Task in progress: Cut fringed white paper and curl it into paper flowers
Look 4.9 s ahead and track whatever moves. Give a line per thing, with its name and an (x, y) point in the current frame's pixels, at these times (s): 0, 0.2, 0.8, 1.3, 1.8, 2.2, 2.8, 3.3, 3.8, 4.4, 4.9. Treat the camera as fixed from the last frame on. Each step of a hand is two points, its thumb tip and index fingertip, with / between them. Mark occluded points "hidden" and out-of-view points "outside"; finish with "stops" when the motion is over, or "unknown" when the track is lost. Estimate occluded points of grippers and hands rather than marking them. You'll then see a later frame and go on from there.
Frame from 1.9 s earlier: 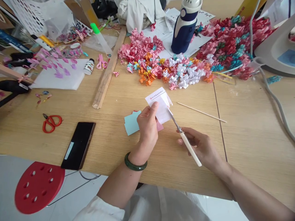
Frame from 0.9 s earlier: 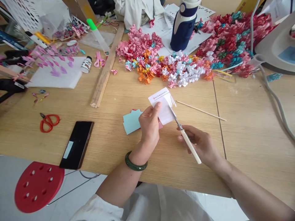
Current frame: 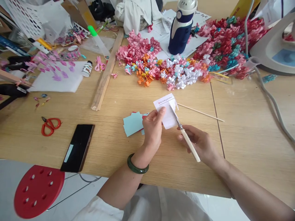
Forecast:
white paper sheet with printed header: (166, 110) (166, 110) (170, 113) (170, 113) (163, 108) (156, 105) (157, 105) (156, 105) (158, 106) (162, 108) (162, 109)
left hand: (165, 106)/(166, 114) (165, 107)/(166, 114) (169, 109)/(168, 118) (169, 109)/(168, 118) (161, 104)/(163, 109) (155, 101)/(157, 103) (155, 102)/(157, 104) (155, 102)/(157, 104) (157, 103)/(158, 105) (159, 104)/(161, 107) (160, 104)/(161, 108)
right hand: (177, 136)/(176, 132) (177, 136)/(176, 131) (178, 134)/(176, 128) (178, 134)/(176, 129) (176, 138)/(176, 132) (173, 141)/(174, 134) (174, 142)/(174, 137) (175, 141)/(175, 136) (174, 141)/(174, 136) (175, 140)/(175, 135) (175, 139)/(175, 135)

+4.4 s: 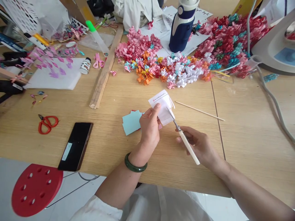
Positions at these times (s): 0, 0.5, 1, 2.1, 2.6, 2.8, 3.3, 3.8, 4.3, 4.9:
white paper sheet with printed header: (162, 107) (162, 107) (165, 109) (168, 111) (168, 111) (170, 112) (170, 112) (157, 103) stops
left hand: (160, 102)/(161, 106) (160, 103)/(162, 107) (163, 104)/(166, 109) (168, 106)/(168, 114) (167, 105)/(167, 113) (169, 107)/(168, 114) (170, 108)/(169, 114) (156, 99)/(157, 103) stops
right hand: (175, 139)/(175, 134) (175, 138)/(176, 134) (176, 137)/(176, 132) (177, 135)/(176, 131) (177, 135)/(176, 131) (177, 134)/(175, 130) (177, 133)/(175, 129) (174, 140)/(175, 135) stops

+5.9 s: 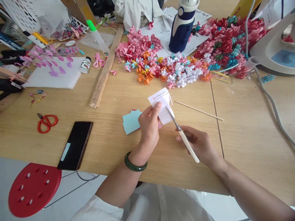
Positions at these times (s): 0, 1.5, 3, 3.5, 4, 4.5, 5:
white paper sheet with printed header: (162, 106) (165, 107) (170, 111) (171, 107) (160, 101) stops
white-handled scissors: (182, 133) (182, 131) (184, 131) (185, 128) (183, 132) stops
left hand: (161, 101)/(162, 105) (165, 103)/(164, 108) (169, 106)/(167, 113) (170, 106)/(169, 111) (160, 100)/(160, 104) stops
right hand: (175, 138)/(175, 134) (176, 135)/(175, 131) (177, 133)/(175, 127) (178, 132)/(177, 127) (175, 137)/(175, 132) stops

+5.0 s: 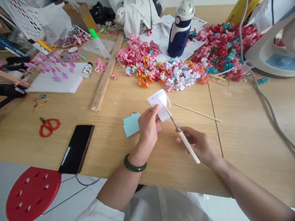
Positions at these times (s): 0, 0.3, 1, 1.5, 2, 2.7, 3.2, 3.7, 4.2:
white paper sheet with printed header: (160, 105) (161, 105) (165, 109) (165, 108) (169, 110) (170, 113) (170, 114) (169, 114) (171, 111)
left hand: (160, 104)/(160, 108) (162, 105)/(160, 110) (165, 108)/(164, 114) (166, 108)/(165, 113) (169, 109)/(168, 115) (167, 108)/(166, 114) stops
right hand: (175, 139)/(175, 135) (175, 138)/(175, 134) (176, 137)/(176, 135) (176, 136)/(176, 134) (177, 135)/(177, 132) (176, 136)/(175, 132) (176, 136)/(176, 131) (177, 136)/(176, 133) (177, 134)/(176, 129)

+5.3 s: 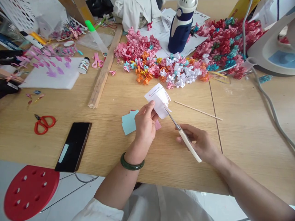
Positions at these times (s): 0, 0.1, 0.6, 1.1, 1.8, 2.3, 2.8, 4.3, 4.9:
white paper sheet with printed header: (158, 101) (158, 100) (157, 100) (159, 99) (165, 101) (165, 102) (164, 103) (165, 106) (170, 110)
left hand: (156, 100)/(155, 101) (156, 100)/(156, 102) (155, 99)/(156, 101) (162, 102)/(160, 102) (165, 105)/(165, 105) (166, 106)/(165, 105) (163, 102)/(162, 108) (163, 102)/(161, 108) (167, 105)/(166, 111)

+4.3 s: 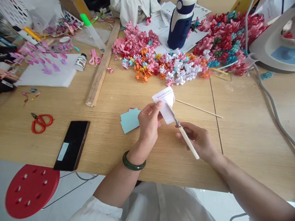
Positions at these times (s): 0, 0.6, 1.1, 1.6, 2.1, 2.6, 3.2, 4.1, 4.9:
white paper sheet with printed header: (165, 104) (169, 107) (167, 107) (169, 109) (170, 108) (161, 98) (156, 96) (156, 96) (162, 100)
left hand: (163, 100)/(161, 106) (167, 102)/(166, 108) (165, 102)/(165, 107) (167, 102)/(166, 108) (166, 102)/(167, 107) (162, 99)/(161, 102) (158, 97)/(157, 101) (158, 98)/(157, 102) (162, 100)/(162, 106)

